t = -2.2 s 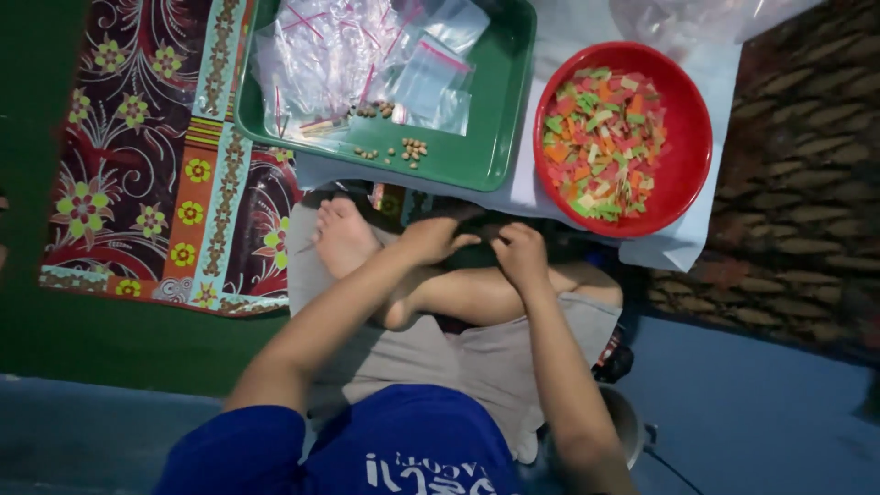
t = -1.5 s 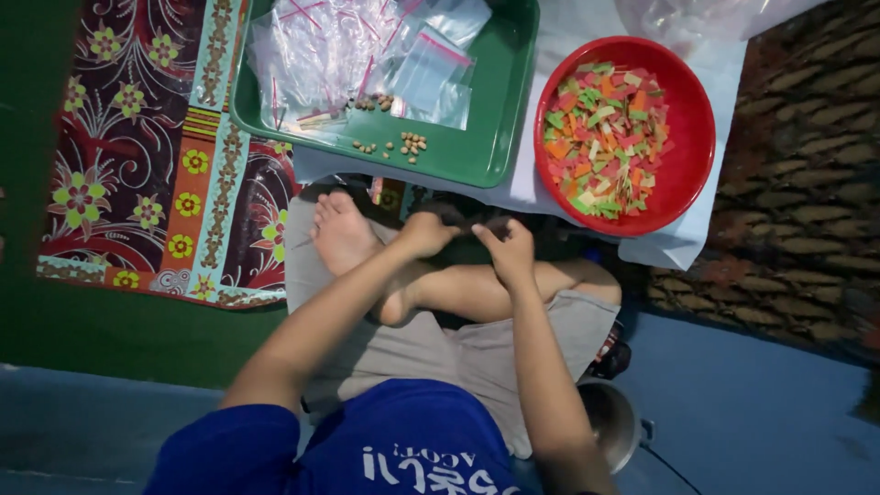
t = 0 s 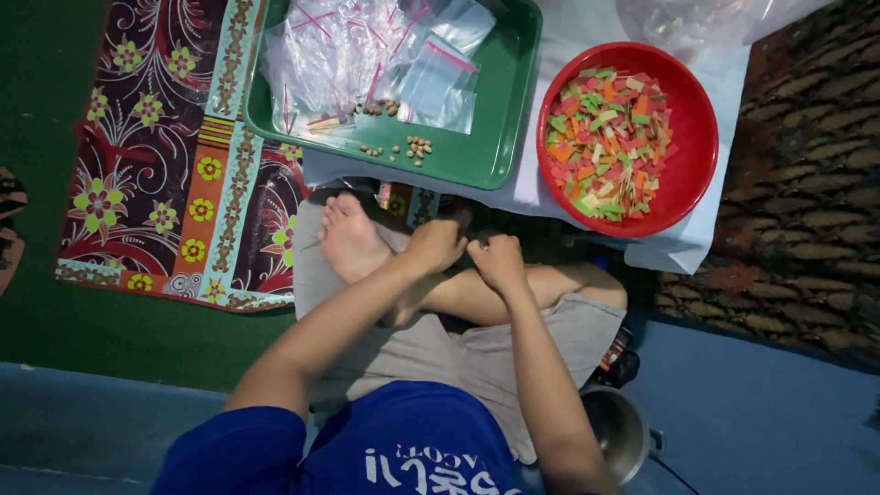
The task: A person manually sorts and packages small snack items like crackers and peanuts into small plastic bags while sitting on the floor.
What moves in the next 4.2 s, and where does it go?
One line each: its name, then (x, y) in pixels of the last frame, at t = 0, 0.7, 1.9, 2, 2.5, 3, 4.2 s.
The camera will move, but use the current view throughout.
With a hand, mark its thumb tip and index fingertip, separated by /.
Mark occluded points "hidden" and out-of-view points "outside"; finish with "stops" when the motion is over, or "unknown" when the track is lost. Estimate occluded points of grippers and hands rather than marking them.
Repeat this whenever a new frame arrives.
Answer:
small clear zip bag: (466, 234) (508, 271) (563, 134) (562, 132) (590, 157) (609, 160) (605, 164)
left hand: (463, 240)/(451, 243) (482, 279)/(485, 268) (551, 137)/(546, 133) (550, 138)/(548, 133) (578, 156)/(579, 153) (604, 156)/(607, 132) (599, 163)/(599, 131)
right hand: (475, 243)/(483, 257) (530, 269)/(536, 261) (605, 155)/(610, 146) (612, 155)/(613, 151) (666, 159)/(656, 160) (650, 151)/(648, 140) (614, 181)/(617, 165)

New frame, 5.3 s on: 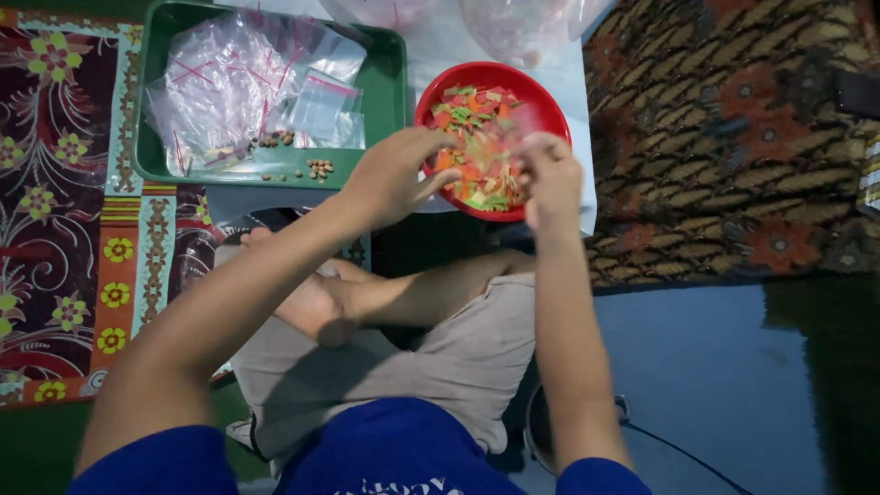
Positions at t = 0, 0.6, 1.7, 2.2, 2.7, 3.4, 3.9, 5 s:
small clear zip bag: hidden hidden hidden (330, 143) (360, 235) (387, 294) (387, 273) (385, 281)
left hand: (458, 174)/(455, 144) (372, 308)/(380, 298) (314, 162)/(319, 148) (318, 158)/(313, 153) (358, 222)/(363, 226) (367, 303)/(364, 299) (367, 287)/(366, 285) (394, 310)/(391, 306)
right hand: (531, 143)/(532, 142) (730, 9)/outside (416, 286)/(416, 282) (416, 287)/(416, 285) (391, 306)/(424, 246) (400, 294)/(398, 290) (402, 285)/(415, 276) (401, 301)/(399, 296)

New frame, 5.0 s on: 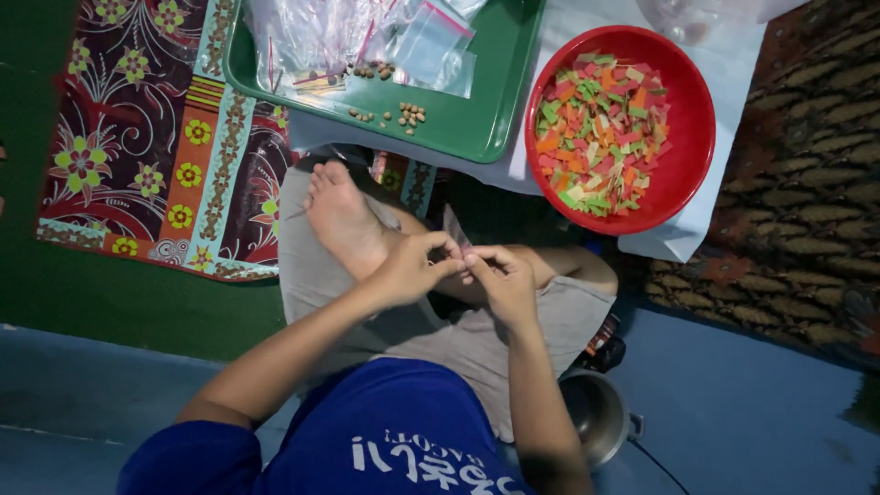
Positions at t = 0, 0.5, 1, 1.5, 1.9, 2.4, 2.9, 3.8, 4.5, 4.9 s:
small clear zip bag: (457, 234) (467, 241) (468, 239) (462, 250) (460, 259) (481, 271) (514, 229) (591, 135) (610, 131) (607, 135)
left hand: (459, 268)/(457, 264) (467, 259)/(461, 269) (460, 264)/(457, 266) (462, 269)/(453, 267) (450, 261)/(445, 267) (459, 299)/(468, 275) (477, 252)/(505, 231) (564, 144)/(572, 138) (566, 141)/(619, 95) (575, 143)/(615, 98)
right hand: (467, 258)/(466, 252) (473, 266)/(464, 256) (474, 259)/(468, 253) (467, 262)/(461, 265) (465, 268)/(474, 280) (484, 284)/(493, 291) (634, 177)/(645, 156) (659, 149)/(647, 151) (667, 146)/(657, 143) (669, 144)/(663, 139)

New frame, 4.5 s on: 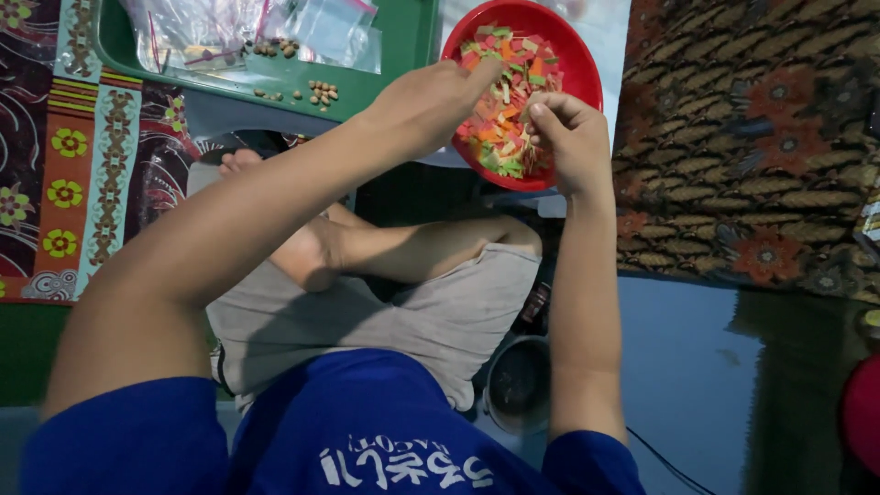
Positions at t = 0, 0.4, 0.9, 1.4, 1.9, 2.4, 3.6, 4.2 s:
small clear zip bag: (490, 99) (487, 104) (493, 108) (488, 107) (485, 109) (488, 115) (624, 87) hidden
left hand: (455, 113)/(491, 66) (463, 114)/(488, 69) (479, 108)/(493, 77) (471, 113)/(488, 71) (471, 103)/(489, 57) (478, 98)/(478, 90) (425, 181)/(423, 166) (363, 240)/(355, 228)
right hand: (537, 108)/(529, 107) (538, 107)/(532, 104) (511, 110)/(505, 111) (512, 126)/(518, 101) (506, 118)/(504, 109) (511, 119)/(521, 97) (637, 108)/(638, 120) (696, 21)/outside

